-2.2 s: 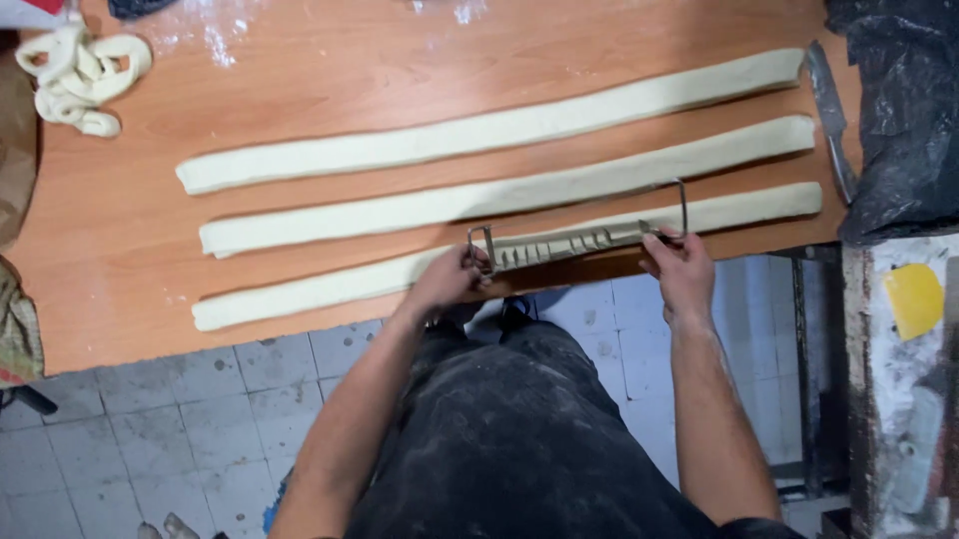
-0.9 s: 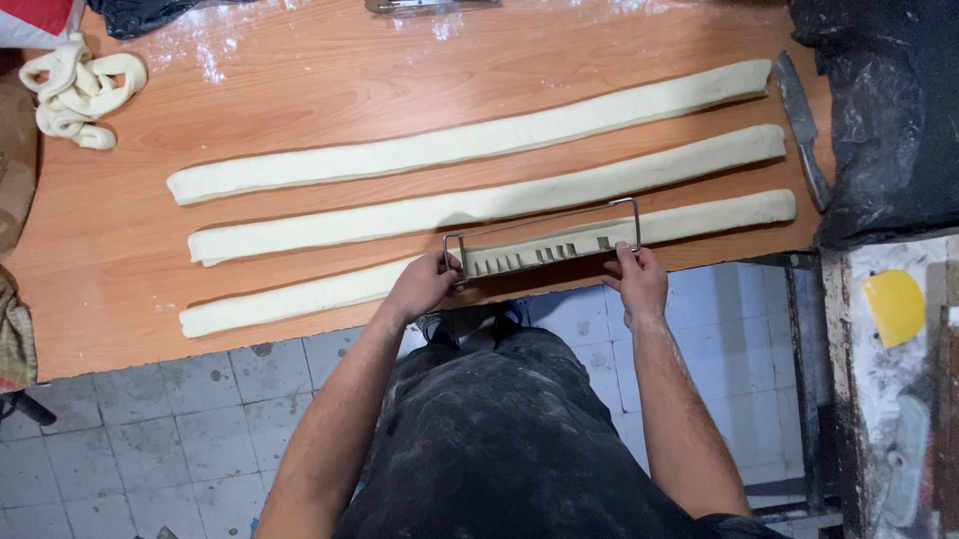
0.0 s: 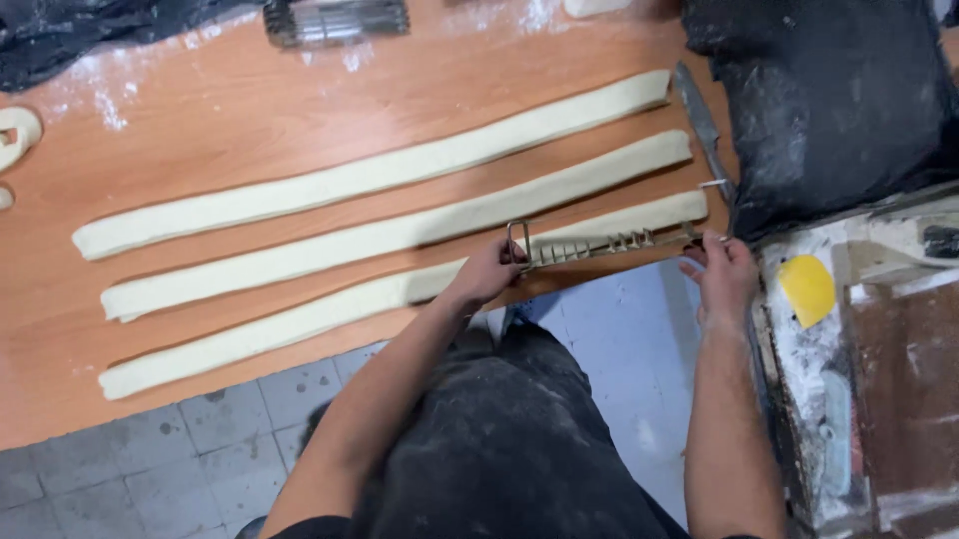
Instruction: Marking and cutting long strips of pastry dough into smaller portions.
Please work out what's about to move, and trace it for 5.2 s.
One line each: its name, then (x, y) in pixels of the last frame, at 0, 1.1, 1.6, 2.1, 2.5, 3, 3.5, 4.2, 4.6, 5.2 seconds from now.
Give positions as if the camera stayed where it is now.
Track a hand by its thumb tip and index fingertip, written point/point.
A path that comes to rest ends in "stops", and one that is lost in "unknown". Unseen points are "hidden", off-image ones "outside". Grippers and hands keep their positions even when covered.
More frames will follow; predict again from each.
metal toothed dough marker: (611, 238) (628, 224) (631, 225) (642, 226) (766, 229) (854, 385) (664, 258) (347, 138) (311, 129) (311, 109)
left hand: (517, 266)/(520, 260) (544, 262)/(546, 251) (545, 258)/(548, 249) (575, 260)/(566, 258) (656, 266)/(632, 268) (758, 360)/(724, 347) (573, 306)/(558, 308) (246, 180)/(245, 171) (200, 185)/(197, 173) (171, 396)/(140, 397)
right hand: (708, 233)/(702, 237) (713, 212)/(700, 214) (707, 216)/(696, 220) (713, 214)/(698, 218) (891, 224)/(865, 222) (940, 410)/(947, 419) (760, 243)/(755, 243) (429, 119)/(429, 113) (393, 131)/(397, 126) (230, 382)/(226, 345)

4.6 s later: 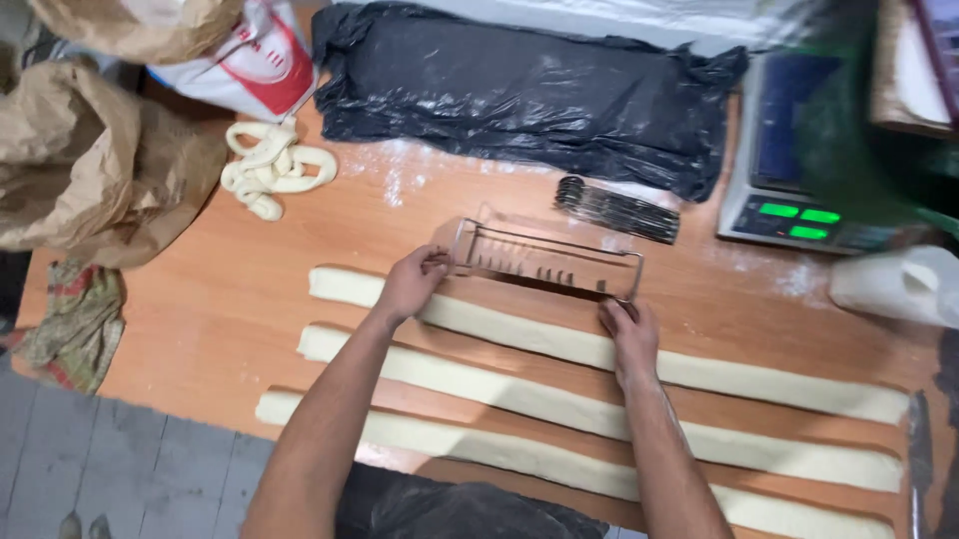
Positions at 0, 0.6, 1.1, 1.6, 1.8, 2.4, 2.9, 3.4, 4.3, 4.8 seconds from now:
metal toothed dough marker: (545, 266) (560, 249) stops
long folded dough strip: (569, 466) (551, 441) (541, 449) (531, 456) (563, 466) (559, 446) (573, 456) (560, 451) (578, 460) (589, 457)
left hand: (437, 264)/(437, 250) (295, 404)/(269, 387) (260, 408)/(275, 379) (254, 409)/(266, 384) (285, 424)/(285, 384) (425, 455)/(431, 409) (440, 445)/(448, 408) (449, 452)/(461, 410) (456, 442)/(452, 404) (437, 459)/(430, 428)
right hand: (611, 305)/(612, 298) (364, 438)/(375, 400) (328, 449)/(338, 400) (320, 440)/(315, 400) (334, 446)/(335, 400) (451, 460)/(460, 419) (467, 463)/(468, 425) (472, 461)/(479, 420) (520, 480)/(536, 433) (514, 480)/(528, 452)

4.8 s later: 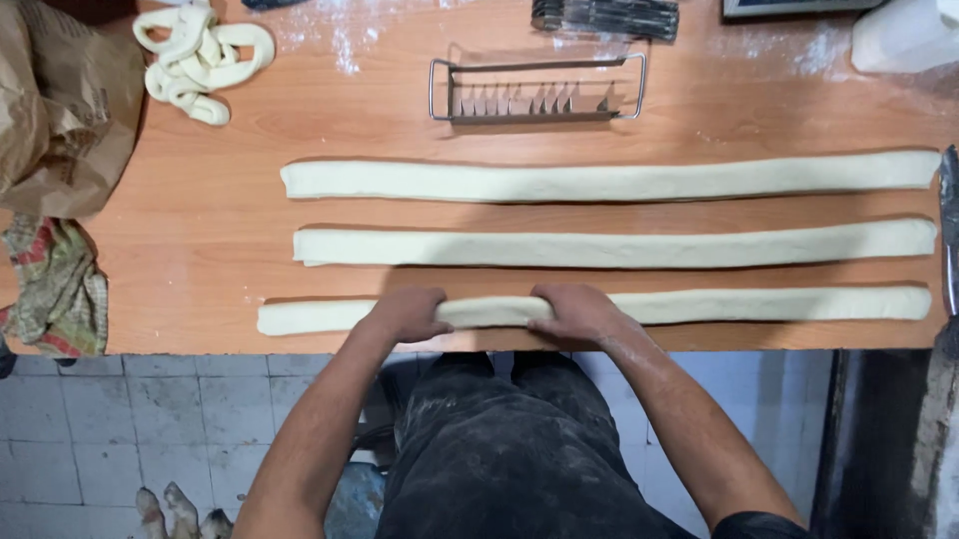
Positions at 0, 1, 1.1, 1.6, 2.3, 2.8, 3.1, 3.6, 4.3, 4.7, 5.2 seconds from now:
metal toothed dough marker: (536, 93) (536, 93) (536, 93) (536, 93) (536, 93) (536, 93) (536, 93) (536, 93) (536, 93) (536, 93) (572, 90)
metal kitchen knife: (950, 228) (950, 228) (950, 228) (950, 228) (950, 228) (950, 228) (950, 228) (950, 228) outside (769, 236) (695, 121)
long folded dough strip: (596, 308) (544, 312) (538, 315) (523, 316) (521, 320) (541, 318) (557, 321) (589, 313) (625, 312) stops
left hand: (450, 336)/(437, 313) (583, 335)/(577, 288) (610, 336)/(605, 288) (640, 335)/(632, 290) (788, 344)/(776, 297) (861, 337)/(860, 295) (913, 335)/(896, 288) outside outside outside (498, 105)/(472, 97)
right hand: (528, 332)/(536, 308) (631, 334)/(632, 287) (652, 334)/(654, 289) (682, 342)/(680, 297) (836, 348)/(840, 303) (934, 336)/(945, 294) outside outside outside (787, 263)/(776, 264) (676, 110)/(676, 138)

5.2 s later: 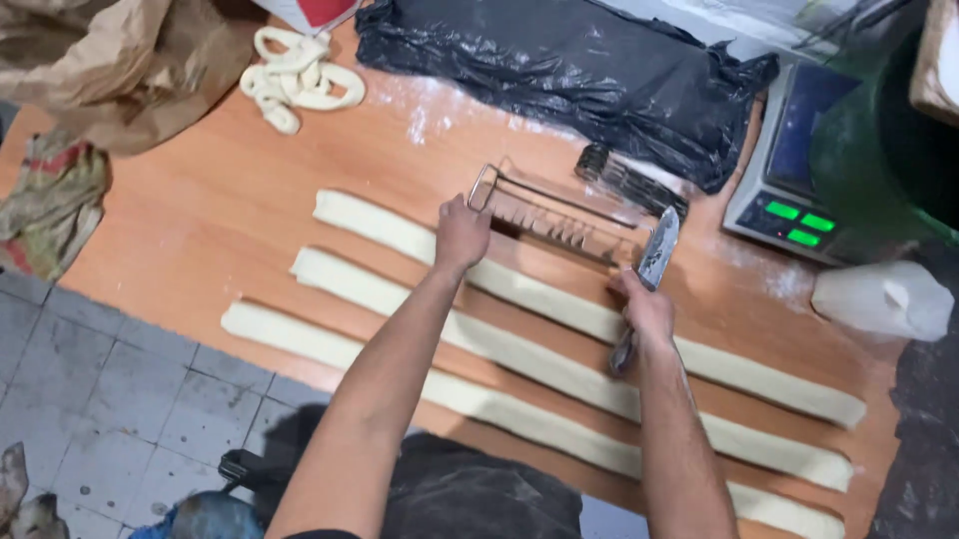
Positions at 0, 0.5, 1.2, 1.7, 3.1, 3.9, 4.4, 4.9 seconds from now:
metal toothed dough marker: (557, 223) (543, 260) (306, 364) (314, 354) (314, 348) (309, 345) (308, 346) (300, 332)
metal kitchen knife: (647, 284) (656, 315) (439, 430) (445, 418) (438, 411) (432, 408) (433, 410) (450, 399)
left hand: (493, 213)/(477, 198) (437, 255)/(435, 264) (213, 351)/(217, 351) (227, 342)/(234, 342) (224, 335)/(231, 339) (225, 332)/(231, 334) (227, 332)/(231, 334) (204, 312)/(206, 316)
right hand: (626, 274)/(622, 294) (611, 285)/(615, 280) (354, 411)/(385, 399) (360, 392)/(391, 387) (358, 385)/(382, 380) (356, 384)/(379, 380) (357, 384)/(379, 380) (361, 376)/(388, 372)

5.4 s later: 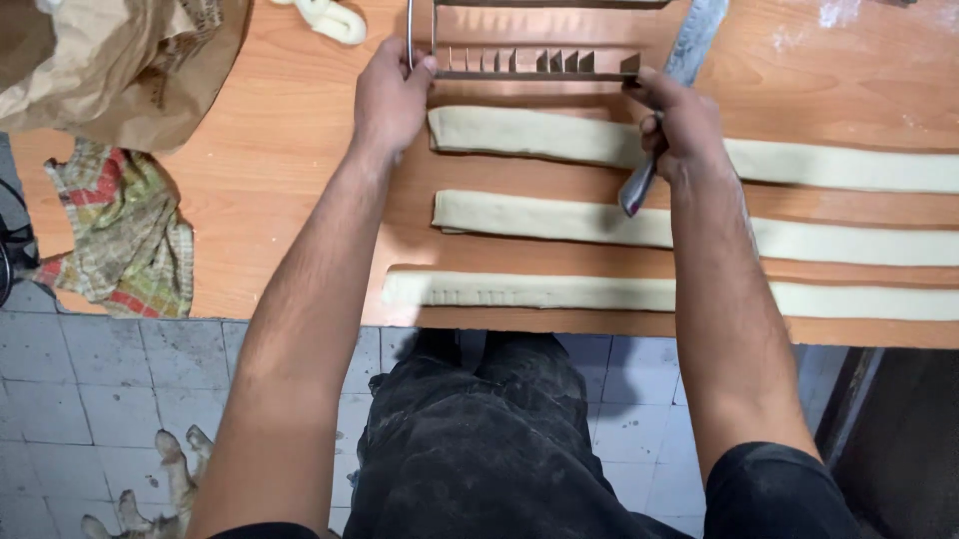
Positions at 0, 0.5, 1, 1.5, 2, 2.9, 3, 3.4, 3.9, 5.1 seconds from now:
metal kitchen knife: (671, 93) (671, 109) (564, 370) (576, 372) (584, 363) (593, 338) (580, 337) (571, 327) (568, 326) (559, 324)
left hand: (429, 60)/(424, 64) (407, 107)/(393, 90) (366, 288)/(366, 272) (384, 296)/(382, 279) (396, 297)/(392, 279) stops
right hand: (648, 73)/(639, 85) (643, 103)/(643, 112) (547, 366)/(548, 358) (562, 376)/(559, 374) (571, 372)/(566, 373) (584, 353)/(588, 354) (574, 355)/(583, 358) (563, 350)/(575, 354) (560, 346)/(571, 351) (557, 345)/(570, 351)

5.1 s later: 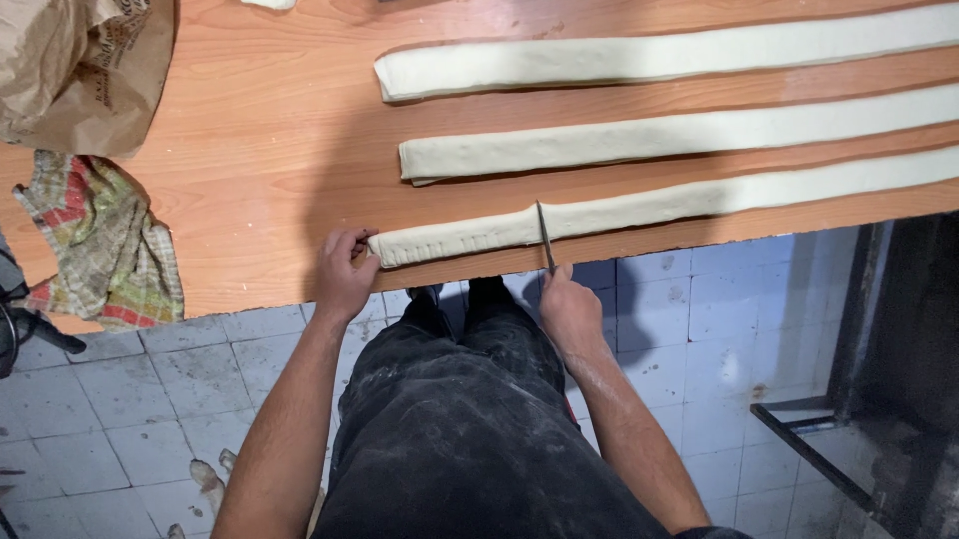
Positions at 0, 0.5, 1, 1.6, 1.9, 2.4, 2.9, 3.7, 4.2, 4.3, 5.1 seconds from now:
metal kitchen knife: (547, 255) (547, 258) (391, 275) (391, 273) (408, 308) (401, 290) (410, 314) (424, 295) (435, 302) (437, 289) (442, 279)
small dough end piece: hidden hidden (366, 261) (351, 258) (312, 258) stops
left hand: (374, 256)/(370, 235) (375, 257)/(368, 237) (365, 261)/(361, 241) (358, 262)/(350, 248) (319, 256)/(315, 237) (380, 271)/(380, 244) (379, 271)/(380, 241) (389, 276)/(390, 241) (403, 274)/(404, 237) (406, 274)/(405, 236) (417, 269)/(415, 231)
right hand: (548, 274)/(563, 280) (542, 278)/(558, 277) (391, 299)/(412, 299) (389, 302)/(402, 296) (390, 308)/(404, 296) (405, 322)/(414, 304) (417, 332)/(428, 327) (426, 324)/(439, 317) (442, 320)/(446, 332) (437, 316)/(448, 319) (447, 304)/(458, 295)

